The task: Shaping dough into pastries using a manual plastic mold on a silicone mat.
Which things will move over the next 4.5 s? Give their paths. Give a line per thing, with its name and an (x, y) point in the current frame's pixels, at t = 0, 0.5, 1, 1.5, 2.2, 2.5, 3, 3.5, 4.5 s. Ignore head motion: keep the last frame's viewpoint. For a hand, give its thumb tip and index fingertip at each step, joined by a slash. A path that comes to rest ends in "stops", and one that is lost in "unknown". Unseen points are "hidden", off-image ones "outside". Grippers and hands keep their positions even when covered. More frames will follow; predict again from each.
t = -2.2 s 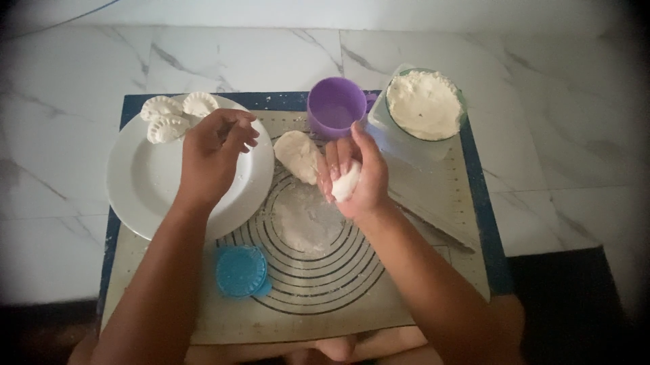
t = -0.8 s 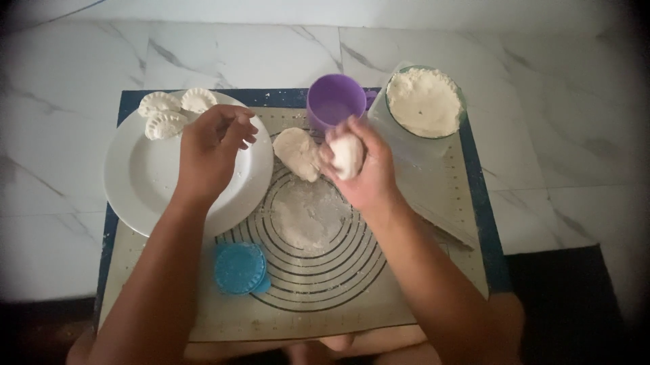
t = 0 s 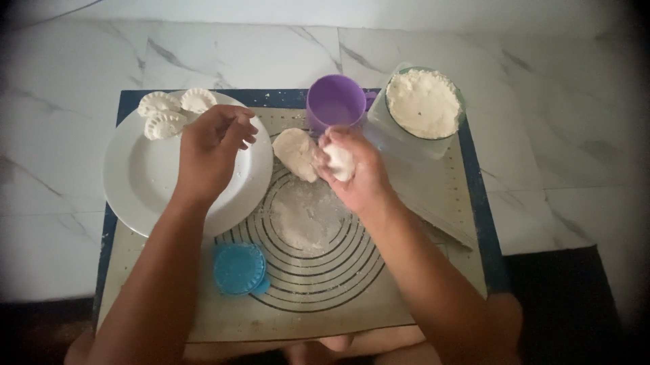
small white dough ball: (339, 161) (332, 151) (351, 176) (343, 172) (311, 210) (340, 170) (342, 163) (326, 164) (317, 161)
right hand: (332, 133)/(330, 130) (344, 120)/(321, 118) (373, 113)/(361, 163) (343, 185)/(336, 155) (317, 213)/(304, 204) (353, 167)/(338, 146) (365, 108)/(334, 142) (338, 128)/(315, 135) (326, 133)/(310, 136)

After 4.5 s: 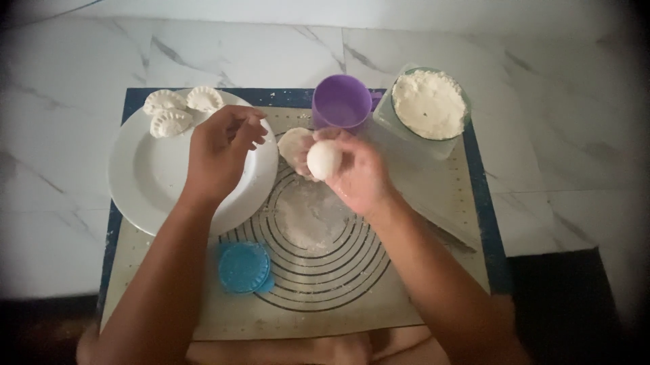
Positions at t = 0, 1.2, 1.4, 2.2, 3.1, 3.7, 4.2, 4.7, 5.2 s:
small white dough ball: (324, 159) (291, 163) (256, 147) hidden (252, 154) (228, 120) (226, 138) (220, 147) (229, 110)
left hand: (253, 118)/(262, 117) (310, 175)/(302, 138) (282, 145)/(263, 124) (311, 168)/(318, 159) (273, 148)/(273, 136) (212, 118)/(221, 86) (220, 120)/(225, 104) (206, 109)/(211, 125) (215, 106)/(225, 85)
right hand: (333, 131)/(317, 134) (398, 116)/(328, 99) (402, 112)/(333, 93) (392, 133)/(327, 97) (409, 113)/(342, 86) (401, 114)/(338, 87) (401, 111)/(338, 91) (394, 111)/(331, 102) (423, 101)/(363, 91)

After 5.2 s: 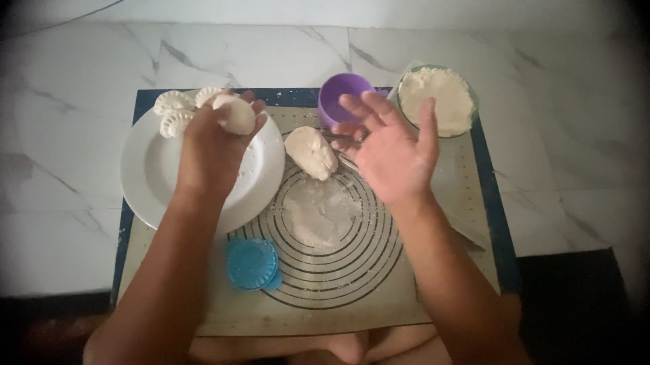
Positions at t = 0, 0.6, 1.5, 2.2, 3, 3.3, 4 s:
small white dough ball: (235, 115) (222, 148) (232, 144) (239, 130) (244, 119) (230, 132) (240, 126)
left hand: (221, 111)/(231, 90) (201, 91)/(215, 132) (225, 100)/(240, 134) (234, 108)/(244, 91) (223, 98)/(246, 87) (218, 97)/(231, 102) (219, 102)/(241, 100)
right hand: (427, 104)/(366, 95) (428, 104)/(363, 105) (419, 107)/(356, 112) (415, 110)/(357, 115) stops

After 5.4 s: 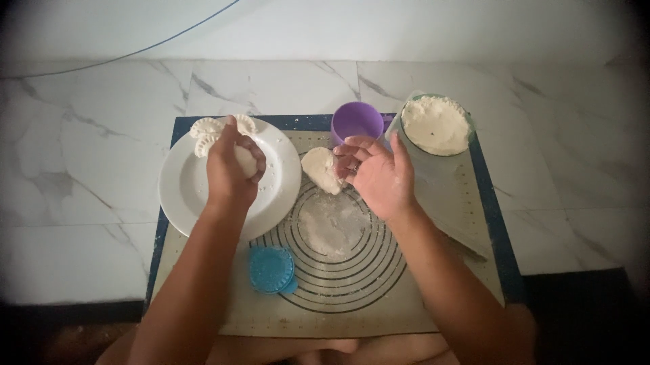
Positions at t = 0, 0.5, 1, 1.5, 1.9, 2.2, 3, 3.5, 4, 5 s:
small white dough ball: (245, 161) (244, 144) (240, 156) (248, 164) (268, 141) (249, 151) (253, 147) (260, 143) (246, 157) (322, 161)
left hand: (225, 116)/(244, 144) (224, 115)/(246, 117) (226, 120)/(237, 139) (226, 121)/(242, 148) (249, 121)/(266, 120) (240, 123)/(251, 129) (232, 114)/(254, 127) (229, 118)/(259, 129) (221, 120)/(244, 142) (325, 170)/(316, 145)
right hand: (401, 132)/(351, 138) (399, 134)/(349, 139) (400, 131)/(349, 137) (399, 131)/(349, 137) (398, 131)/(348, 138) (394, 133)/(348, 138) (392, 134)/(348, 139) (393, 134)/(348, 140) (392, 134)/(348, 139) (319, 181)/(330, 145)

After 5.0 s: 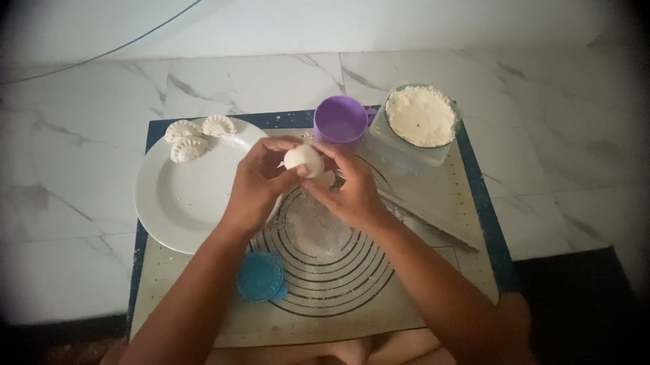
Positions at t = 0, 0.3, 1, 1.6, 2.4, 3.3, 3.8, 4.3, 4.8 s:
small white dough ball: (304, 161) (314, 157) (315, 167) (318, 170) (317, 174) (318, 175) (320, 175) (323, 171) (335, 155)
left hand: (307, 171)/(297, 145) (309, 171)/(300, 147) (308, 175)/(306, 151) (308, 176)/(310, 156) (307, 175)/(310, 159) (307, 176)/(312, 162) (306, 177)/(311, 163) (310, 182)/(310, 161) (287, 151)/(283, 135)
right hand: (302, 182)/(312, 143) (311, 174)/(318, 134) (311, 179)/(313, 148) (315, 178)/(317, 154) (316, 179)/(317, 155) (318, 183)/(319, 162) (322, 178)/(317, 158) (314, 177)/(315, 157) (336, 140)/(335, 133)

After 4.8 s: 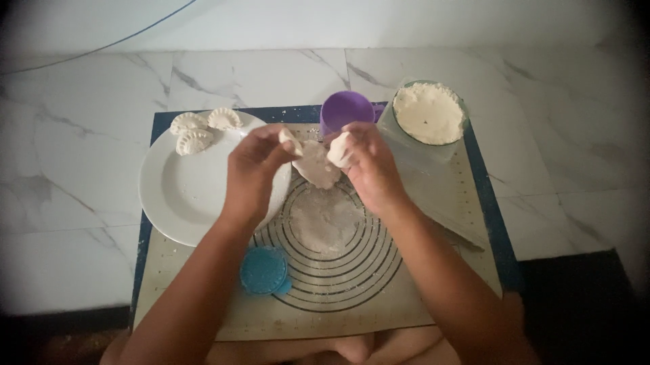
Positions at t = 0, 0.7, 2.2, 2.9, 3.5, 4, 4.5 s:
small white dough ball: (340, 150) (352, 149) (355, 165) (318, 167) (317, 170) (329, 155) (334, 154)
left hand: (292, 145)/(288, 129) (307, 164)/(316, 151) (308, 163)/(312, 141) (323, 184)/(318, 148) (322, 182)/(320, 152) (311, 168)/(295, 126) (305, 162)/(295, 132)
right hand: (342, 134)/(340, 128) (354, 135)/(347, 125) (369, 124)/(350, 134) (328, 165)/(323, 133) (321, 175)/(315, 151) (327, 158)/(322, 138) (334, 156)/(331, 132)

